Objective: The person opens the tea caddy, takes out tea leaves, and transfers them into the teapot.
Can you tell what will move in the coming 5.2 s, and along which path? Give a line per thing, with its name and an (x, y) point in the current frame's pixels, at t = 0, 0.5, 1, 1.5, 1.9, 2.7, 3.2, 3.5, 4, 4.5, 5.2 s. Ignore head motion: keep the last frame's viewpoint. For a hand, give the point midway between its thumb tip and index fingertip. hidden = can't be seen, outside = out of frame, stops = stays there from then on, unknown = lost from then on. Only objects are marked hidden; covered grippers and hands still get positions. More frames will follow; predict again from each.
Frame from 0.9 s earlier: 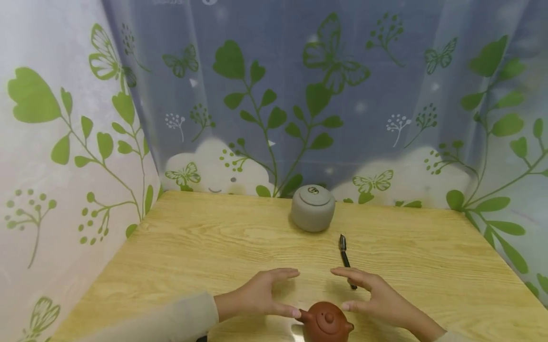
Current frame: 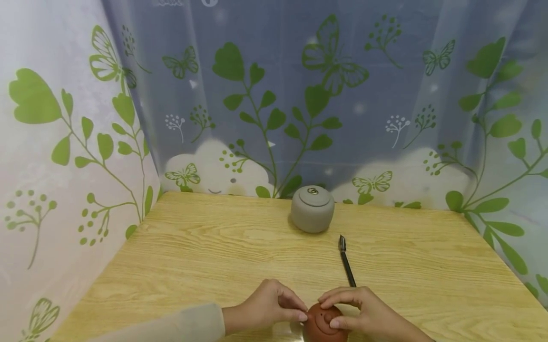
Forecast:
red clay teapot: (325, 325) (320, 307) (319, 302) stops
red clay teapot lid: (328, 319) (324, 297) (322, 292) (323, 288) (344, 274) (375, 282) stops
left hand: (307, 307) (303, 288) (301, 284) (302, 284) (301, 284) (302, 284) (301, 285) (302, 284) (298, 248) (292, 214) (298, 198)
right hand: (323, 304) (319, 288) (318, 283) (322, 278) (342, 266) (370, 273) (370, 274) (370, 274) (366, 249) (348, 217) (321, 193)

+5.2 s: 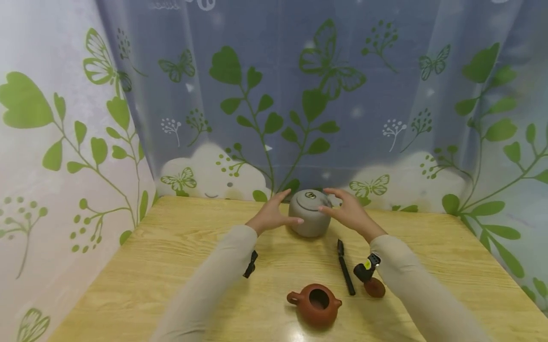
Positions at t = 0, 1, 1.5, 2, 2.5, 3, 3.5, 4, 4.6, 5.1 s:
gray tea caddy lid: (311, 199) (310, 199) (310, 199) (311, 197) (323, 190) (349, 205) (366, 232) (364, 241) stops
right hand: (319, 197) (309, 197) (311, 196) (311, 195) (323, 188) (348, 202) (362, 227) (360, 236) stops

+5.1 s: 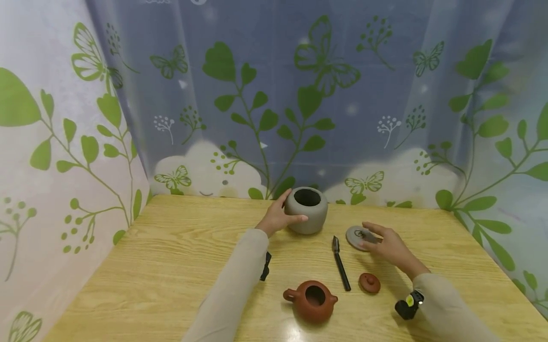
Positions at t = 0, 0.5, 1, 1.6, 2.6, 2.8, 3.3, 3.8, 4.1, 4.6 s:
black tea scoop: (340, 264) (340, 264) (340, 264) (337, 262) (330, 254) (332, 249) (338, 238) (344, 229) (344, 213) (335, 195)
right hand: (356, 229) (342, 249) (335, 259) (334, 261) (334, 256) (335, 250) (341, 236) (346, 219) (349, 204) (339, 192)

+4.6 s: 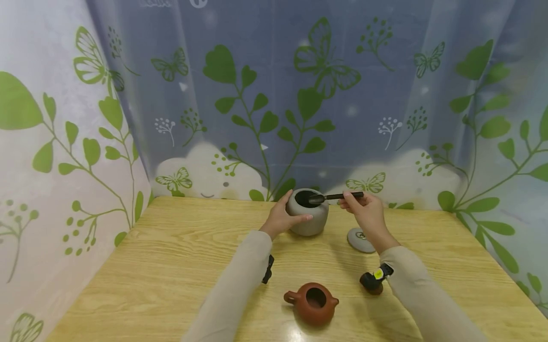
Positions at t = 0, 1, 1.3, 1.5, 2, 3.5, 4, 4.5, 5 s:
black tea scoop: (336, 197) (320, 198) (322, 197) (323, 197) (323, 198) (328, 198) (335, 197) (346, 203) (349, 234)
right hand: (339, 193) (317, 195) (315, 197) (317, 197) (316, 200) (332, 193) (341, 191) (353, 196) (356, 224)

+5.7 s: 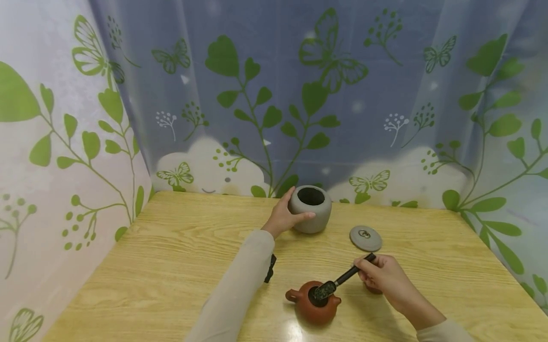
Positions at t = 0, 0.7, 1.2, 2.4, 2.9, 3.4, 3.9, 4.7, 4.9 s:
black tea scoop: (345, 276) (340, 277) (341, 276) (342, 218) (337, 199) (330, 196) stops
right hand: (351, 262) (341, 260) (343, 257) (350, 211) (344, 195) (331, 191) (322, 193) (319, 198) (319, 197)

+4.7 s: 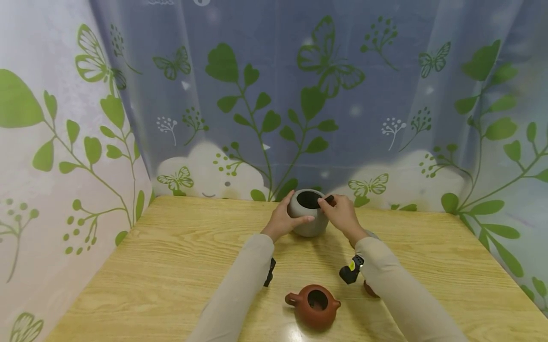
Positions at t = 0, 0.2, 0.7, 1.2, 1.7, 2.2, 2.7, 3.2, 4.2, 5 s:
black tea scoop: (326, 199) (326, 199) (327, 202) (329, 200) (329, 198) (328, 200) (326, 202) (330, 200) (344, 221) (345, 268)
right hand: (318, 201) (318, 200) (324, 199) (331, 196) (322, 199) (320, 200) (327, 197) (335, 195) (351, 212) (347, 249)

